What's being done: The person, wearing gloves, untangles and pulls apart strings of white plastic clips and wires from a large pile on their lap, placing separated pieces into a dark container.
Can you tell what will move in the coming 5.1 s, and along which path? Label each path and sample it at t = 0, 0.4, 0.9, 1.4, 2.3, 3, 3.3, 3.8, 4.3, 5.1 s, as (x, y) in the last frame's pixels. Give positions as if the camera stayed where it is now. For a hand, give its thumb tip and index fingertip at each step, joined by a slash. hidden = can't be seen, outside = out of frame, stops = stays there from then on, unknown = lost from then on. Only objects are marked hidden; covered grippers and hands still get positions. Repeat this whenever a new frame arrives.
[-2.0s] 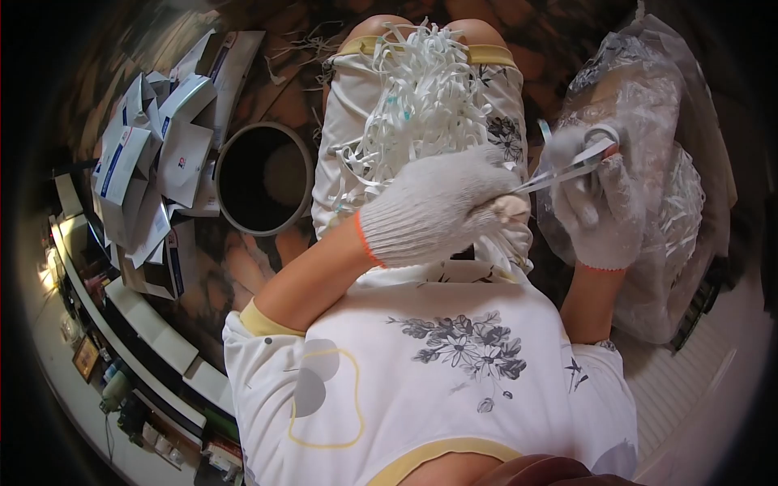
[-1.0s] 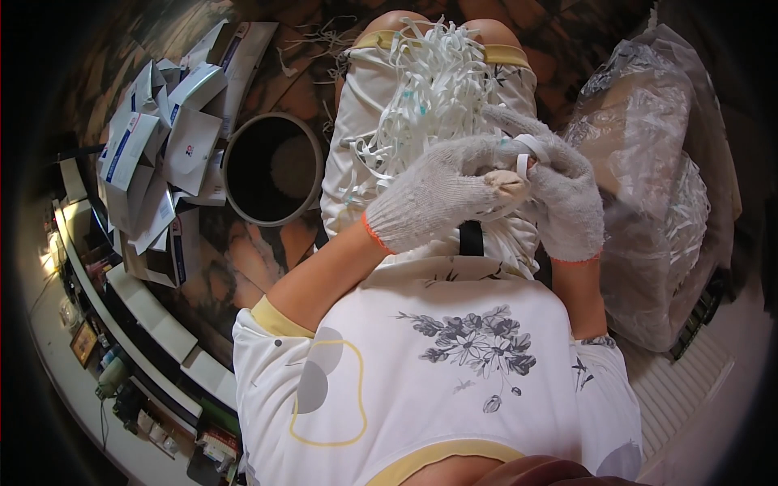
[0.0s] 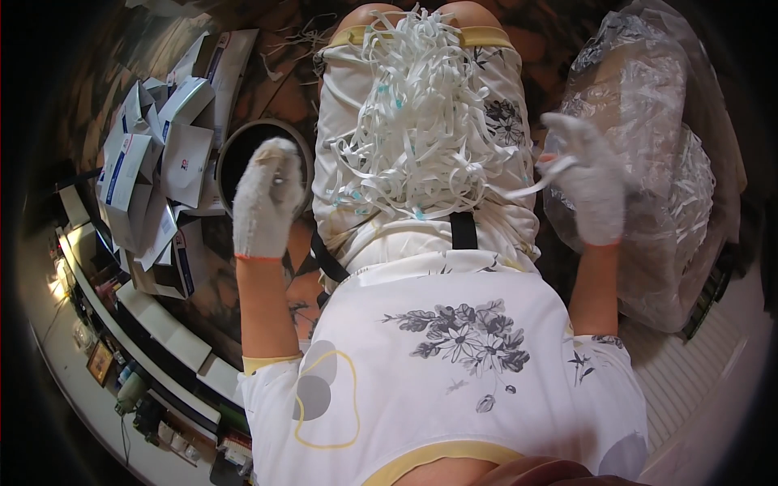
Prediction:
long white plastic strip: hidden (495, 172) (565, 203) (588, 213) (529, 153) (560, 201) (606, 222) (600, 172) (761, 197) hidden
left hand: (270, 152)/(285, 148) (288, 146)/(268, 132) (532, 171)/(557, 112) (572, 149)/(567, 157) (497, 152)/(488, 163) (462, 247)/(454, 251) (453, 243)/(441, 255) (478, 158)/(492, 162) (340, 124)/(368, 110) (267, 137)/(270, 134)
right hand: (549, 152)/(552, 117) (492, 161)/(490, 141) (566, 164)/(562, 162) (658, 185)/(607, 183) (561, 146)/(547, 97) (684, 146)/(677, 131) (746, 187)/(755, 177) (713, 176)/(733, 167) (736, 196)/(741, 176) (655, 163)/(660, 143)

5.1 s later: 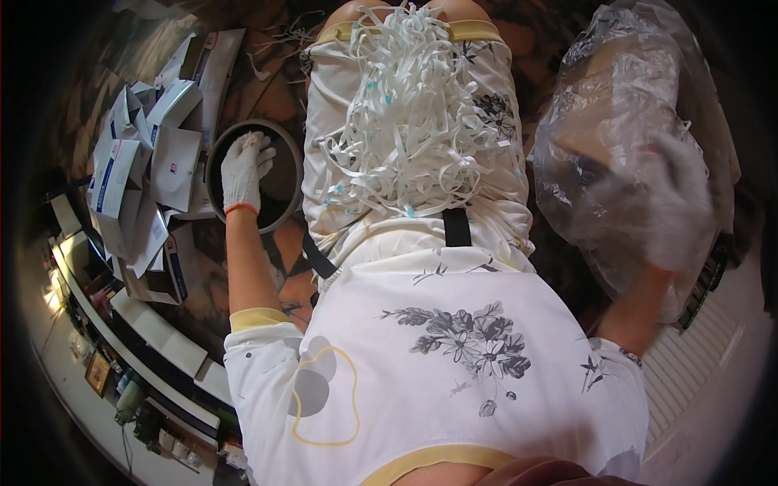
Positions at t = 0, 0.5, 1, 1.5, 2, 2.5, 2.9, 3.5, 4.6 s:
white plastic strip: hidden (504, 126) (550, 143) (620, 130) hidden hidden hidden hidden hidden
small bunch of white plastic strips: hidden hidden hidden hidden (474, 172) (567, 185) (538, 181) (556, 187) (590, 182)
left hand: (257, 138)/(259, 135) (319, 88)/(323, 69) (504, 158)/(501, 151) (452, 243)/(436, 254) (424, 204)/(439, 190) (513, 207)/(526, 186) (507, 216)/(517, 203) (459, 250)/(440, 261) (437, 172)/(435, 188)
right hand: (646, 155)/(651, 135) (528, 138)/(521, 123) (575, 129)/(553, 131) (666, 115)/(662, 132) (489, 173)/(488, 141) (583, 176)/(571, 170) (599, 181)/(567, 144) (686, 124)/(677, 146) (669, 165)/(665, 133)

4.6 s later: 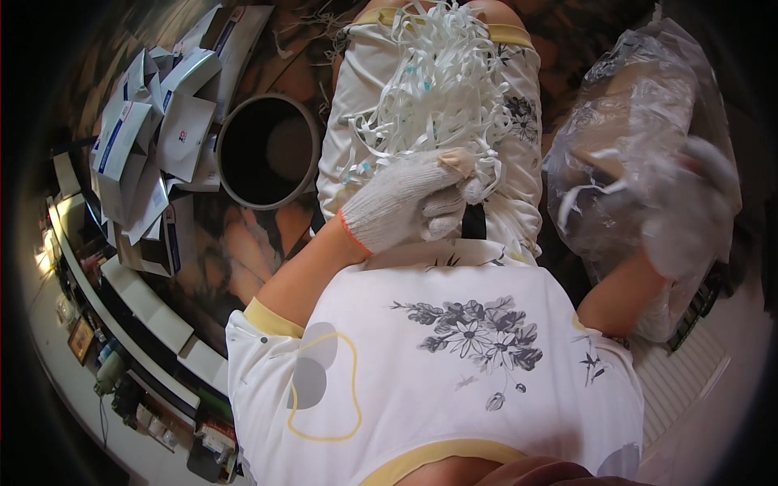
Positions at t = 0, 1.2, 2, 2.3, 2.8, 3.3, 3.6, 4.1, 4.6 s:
small bunch of white plastic strips: (608, 188) (555, 160) (509, 188) (623, 196) (754, 217) (745, 201) hidden hidden hidden
white plastic strip: hidden hidden hidden hidden hidden hidden hidden (485, 108) (515, 110)
left hand: (466, 162)/(461, 178) (545, 183)/(531, 188) (377, 213)/(377, 220) (195, 152)/(213, 162) (250, 143)/(256, 140) (252, 137)/(258, 142) (253, 128)/(258, 145) (279, 91)/(294, 102) (493, 99)/(489, 58)
right hand: (681, 180)/(680, 151) (561, 154)/(552, 157) (578, 177)/(555, 163) (684, 195)/(679, 189) unknown

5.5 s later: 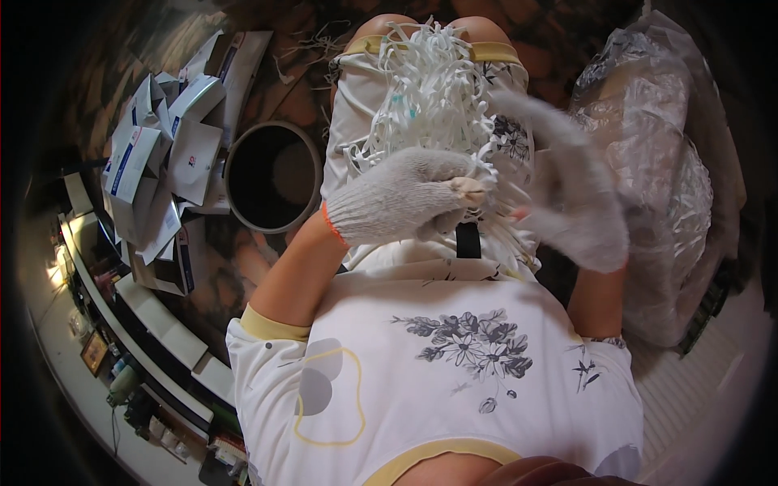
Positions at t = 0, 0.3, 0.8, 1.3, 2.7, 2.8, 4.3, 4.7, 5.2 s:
white plastic strip: (489, 194) (512, 173) (513, 182) (543, 137) hidden hidden hidden hidden hidden
left hand: (474, 195)/(482, 207) (462, 207)/(470, 204) (401, 240)/(407, 244) (368, 158)/(385, 135) (441, 187)/(440, 205) (442, 186)/(441, 205) (282, 176)/(291, 173) (295, 163)/(286, 162) (459, 201)/(462, 220)
right hand: (522, 202)/(519, 118) (524, 169)/(508, 172) (658, 131)/(631, 120) (580, 132)/(544, 82) (486, 107)/(489, 86) (487, 107)/(489, 89) unknown

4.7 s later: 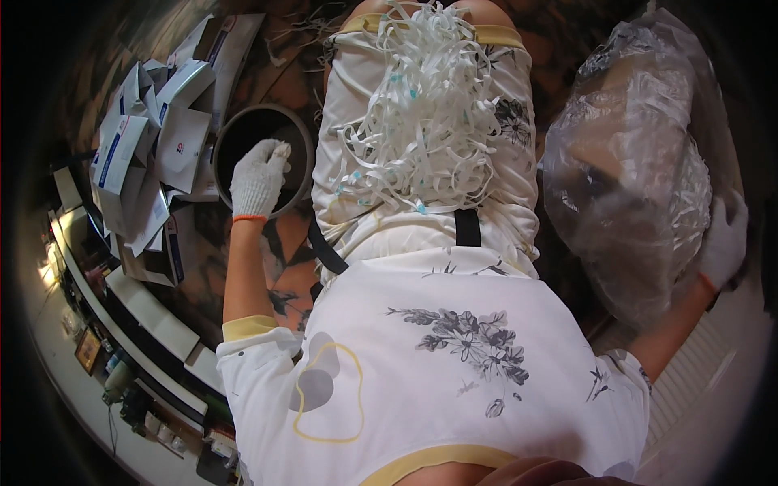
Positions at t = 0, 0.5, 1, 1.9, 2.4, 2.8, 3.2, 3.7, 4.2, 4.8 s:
small bunch of white plastic strips: hidden (481, 154) (487, 220) (516, 162) (511, 199) (549, 209) (711, 205) (508, 122) (551, 181) (668, 186)
left hand: (287, 146)/(277, 145) (460, 186)/(461, 206) (468, 236)/(466, 233) (405, 203)/(419, 200) (498, 215)/(507, 171) (472, 239)/(478, 232) (418, 231)/(415, 239) (437, 202)/(448, 192) (524, 202)/(527, 172) (411, 229)/(416, 223)
right hand: (719, 197)/(724, 195) (496, 165)/(500, 151) (482, 237)/(474, 194) (510, 179)/(526, 129) (526, 194)/(527, 185) (634, 170)/(609, 157) (701, 190)/(695, 167) (503, 138)/(500, 124) (555, 186)/(553, 178) (715, 185)/(713, 170)

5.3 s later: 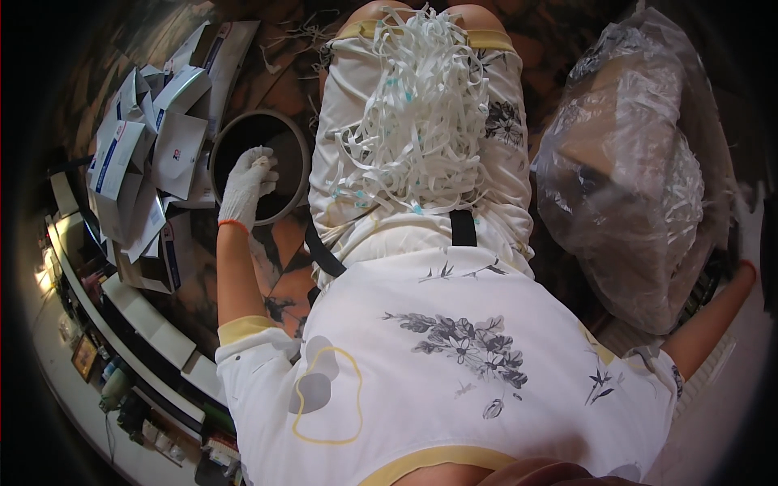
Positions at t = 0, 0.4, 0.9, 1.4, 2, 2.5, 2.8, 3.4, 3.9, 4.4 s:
long white plastic strip: hidden hidden (496, 120) (628, 172) (500, 155) (493, 159) (529, 178) (546, 184) (552, 180) hidden
left hand: (268, 157)/(271, 151) (291, 134)/(298, 143) (360, 106)/(366, 105) (568, 207)/(565, 181) (478, 172)/(476, 190) (467, 183)/(471, 189) (475, 218)/(468, 223) (441, 241)/(426, 257) (442, 142)/(476, 164) (437, 156)/(429, 194)
right hand: (740, 202)/(752, 188) (602, 140)/(600, 119) (509, 128)/(506, 121) (631, 177)/(621, 158) (567, 133)/(570, 102) (498, 164)/(485, 162) (614, 100)/(606, 134) (685, 97)/(679, 114) (717, 132)/(700, 117) (568, 139)/(566, 97)

